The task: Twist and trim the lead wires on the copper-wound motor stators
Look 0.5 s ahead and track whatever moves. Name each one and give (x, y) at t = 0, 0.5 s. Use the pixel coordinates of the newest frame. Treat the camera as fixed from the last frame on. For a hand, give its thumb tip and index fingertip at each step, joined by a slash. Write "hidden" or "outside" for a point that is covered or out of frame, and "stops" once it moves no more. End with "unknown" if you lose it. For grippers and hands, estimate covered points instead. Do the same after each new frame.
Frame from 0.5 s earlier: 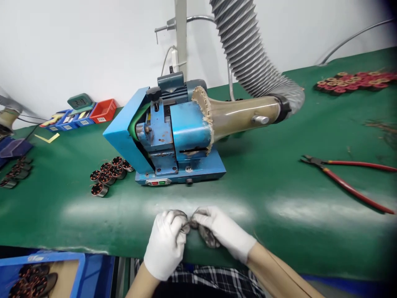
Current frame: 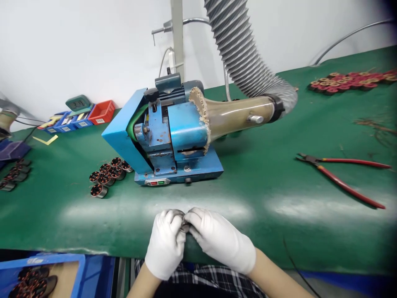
left hand: (178, 229)/(188, 223) (179, 234)/(183, 217)
right hand: (195, 227)/(186, 228) (186, 224)/(181, 222)

